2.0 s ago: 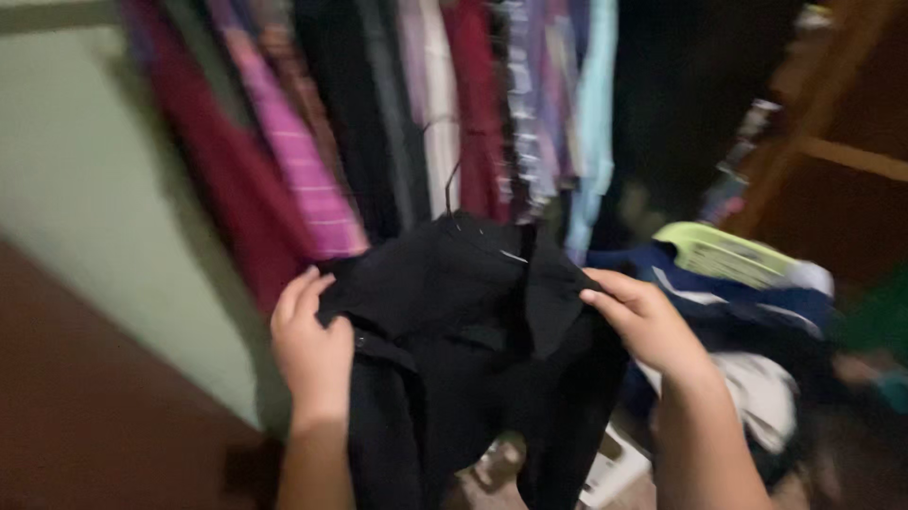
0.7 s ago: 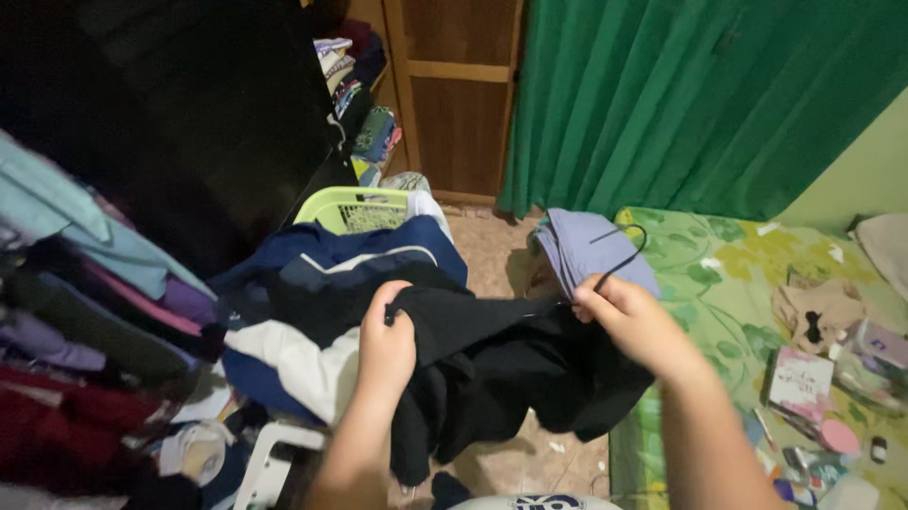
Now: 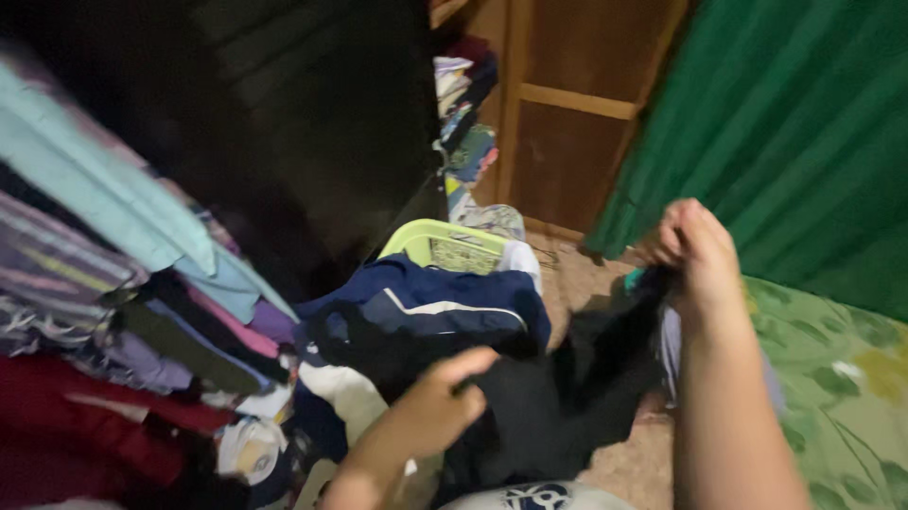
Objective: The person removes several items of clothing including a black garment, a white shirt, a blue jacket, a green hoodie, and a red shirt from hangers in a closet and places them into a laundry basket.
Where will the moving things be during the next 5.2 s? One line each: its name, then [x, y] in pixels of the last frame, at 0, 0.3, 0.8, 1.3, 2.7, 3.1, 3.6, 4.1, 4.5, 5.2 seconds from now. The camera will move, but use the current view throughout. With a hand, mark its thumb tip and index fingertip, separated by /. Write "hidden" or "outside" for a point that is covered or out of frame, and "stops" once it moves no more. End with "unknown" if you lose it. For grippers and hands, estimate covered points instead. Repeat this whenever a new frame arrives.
black collared shirt: [546, 404] [432, 347] [422, 379] [346, 324] stops
black wire hanger: [645, 276] [486, 148] [514, 114] [521, 214] hidden hidden hidden hidden hidden hidden
left hand: [475, 399]/[488, 365] [278, 313]/[278, 293] [449, 303]/[414, 307] [515, 314]/[502, 300] outside outside outside outside outside outside
right hand: [691, 204]/[671, 230] [549, 123]/[524, 141] [562, 96]/[548, 110] [532, 178]/[534, 190] [341, 367]/[316, 365] outside outside outside outside outside

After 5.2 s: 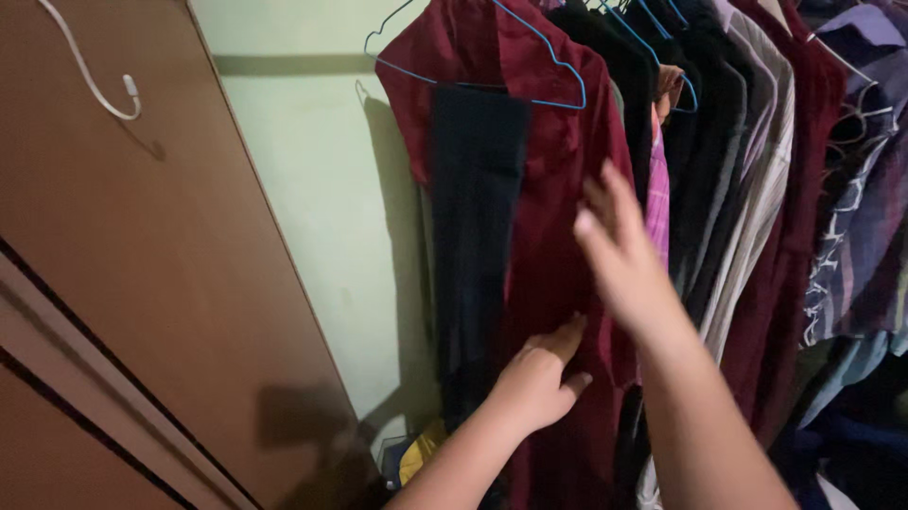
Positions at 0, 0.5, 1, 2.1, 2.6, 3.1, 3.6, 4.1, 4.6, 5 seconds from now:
navy garment with teal pattern: [472, 241] [466, 232] [493, 191] outside outside outside hidden outside outside outside
blue wire hanger: [475, 50] [469, 36] outside outside outside outside outside outside outside outside
left hand: [587, 380]/[580, 311] [583, 390]/[573, 317] [574, 370]/[571, 325] outside unknown
right hand: [583, 220]/[606, 167] [516, 58]/[530, 55] outside unknown

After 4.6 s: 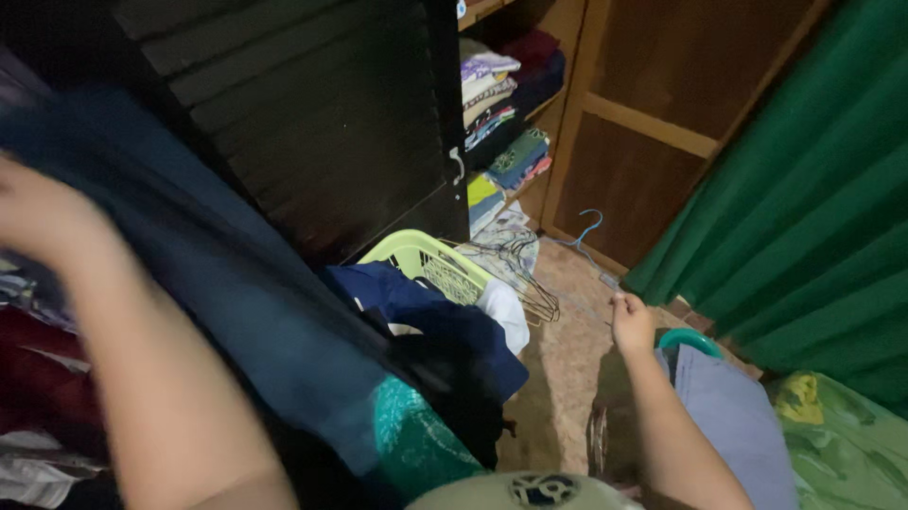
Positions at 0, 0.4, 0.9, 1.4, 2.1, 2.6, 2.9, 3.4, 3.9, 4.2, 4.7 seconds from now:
navy garment with teal pattern: [270, 326] [332, 355] [368, 339] stops
blue wire hanger: [567, 262] [517, 261] [518, 256] hidden hidden hidden hidden hidden hidden hidden hidden
left hand: [63, 140]/outside [371, 297]/[358, 281] [516, 267]/[507, 248] [464, 273]/[446, 252] outside outside outside outside outside outside outside
right hand: [616, 293]/[611, 299] [558, 261]/[552, 272] [534, 261]/[532, 265] [473, 237]/[467, 222] outside outside outside outside outside unknown

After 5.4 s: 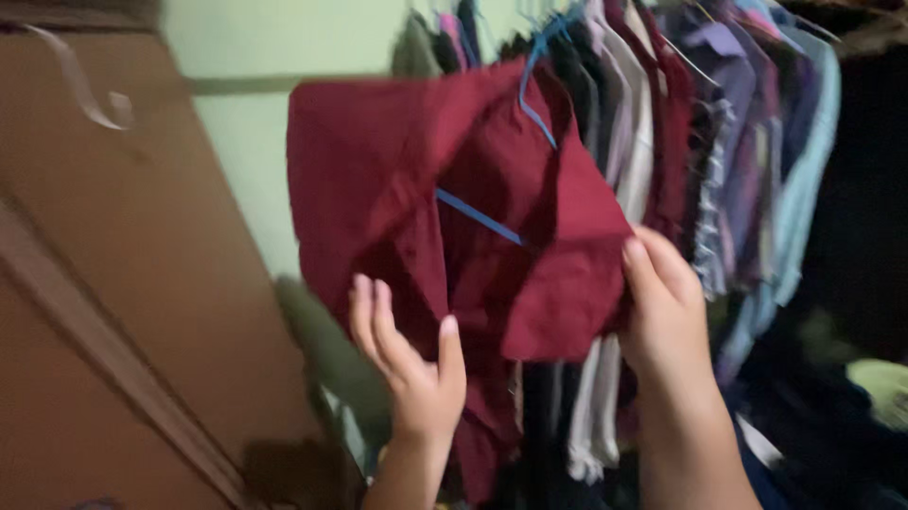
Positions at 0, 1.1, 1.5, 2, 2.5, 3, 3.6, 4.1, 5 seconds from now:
maroon shirt: [461, 241] outside outside outside outside outside outside stops
blue wire hanger: [511, 163] outside hidden outside outside outside outside outside hidden
left hand: [448, 319]/[383, 287] outside outside outside outside [872, 378]/[845, 366] outside outside outside
right hand: [631, 242]/[610, 223] outside unknown

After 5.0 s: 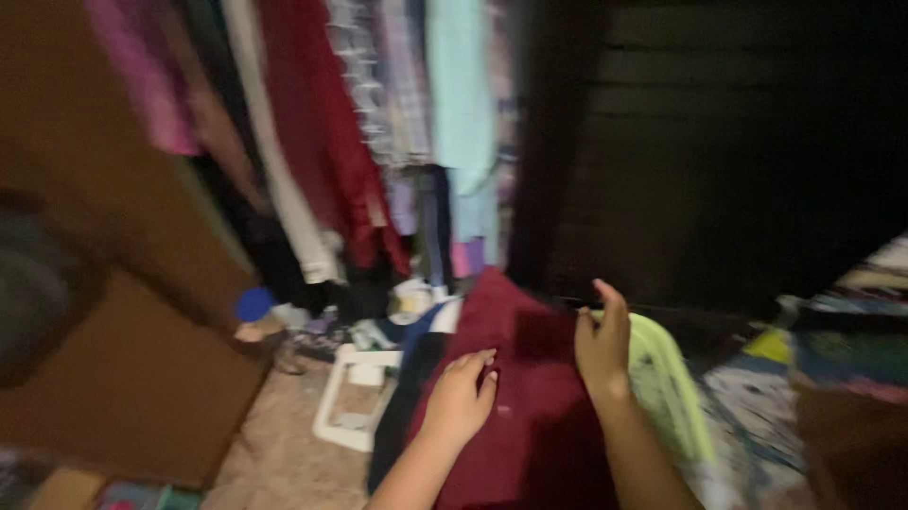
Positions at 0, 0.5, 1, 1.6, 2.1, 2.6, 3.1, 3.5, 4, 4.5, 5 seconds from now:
olive green hoodie: hidden hidden [194, 49] [194, 49] [194, 49] [207, 34] outside [63, 47] [128, 267] outside outside
black wire hanger: hidden hidden hidden hidden hidden outside outside outside [47, 135] outside outside
left hand: [490, 376]/[491, 353] [158, 426]/[155, 399] [42, 411]/[40, 391] [111, 254]/[113, 242] [96, 163]/[106, 150] [86, 118]/[92, 102] [104, 123]/[112, 105] outside [5, 130]/[1, 113] outside outside
right hand: [585, 308]/[598, 282] [234, 320]/[230, 295] [124, 287]/[118, 260] [135, 101]/[145, 61] [103, 9]/outside outside outside outside [48, 249]/[88, 236] outside outside

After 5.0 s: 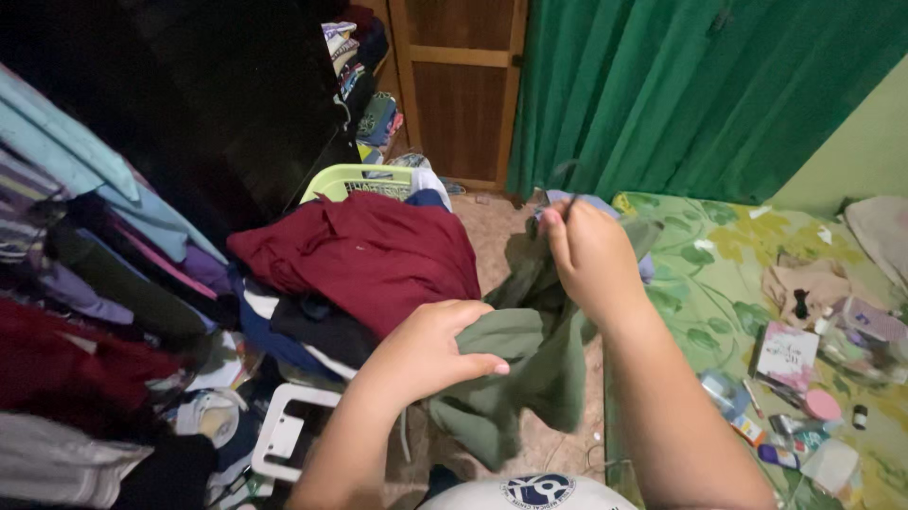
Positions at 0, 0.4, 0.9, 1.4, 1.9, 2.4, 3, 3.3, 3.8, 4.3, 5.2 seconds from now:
olive green hoodie: [532, 347] [470, 262] [410, 205] [375, 226] [371, 272] [386, 266] [394, 288] [401, 282] [399, 280] [388, 256] [372, 255]
black wire hanger: [553, 234] [477, 121] [441, 92] [342, 77] [315, 93] [456, 118] [424, 151] [411, 167] hidden hidden hidden
left hand: [506, 373]/[500, 328] [390, 241]/[400, 199] [365, 195]/[370, 180] [285, 221]/[265, 196] [278, 257]/[267, 243] [332, 231]/[324, 215] [393, 252]/[364, 261] [394, 250]/[371, 249] [381, 267]/[349, 298] [365, 229]/[343, 230] [354, 255]/[321, 261]
right hand: [551, 213]/[551, 227] [481, 70]/[486, 89] [443, 52]/[435, 79] [358, 45]/[340, 74] [327, 60]/[314, 81] [459, 101]/[459, 112] [429, 127]/[430, 137] [416, 145]/[422, 151] [362, 161]/[365, 163] [383, 191]/[368, 188] [360, 261]/[343, 251]

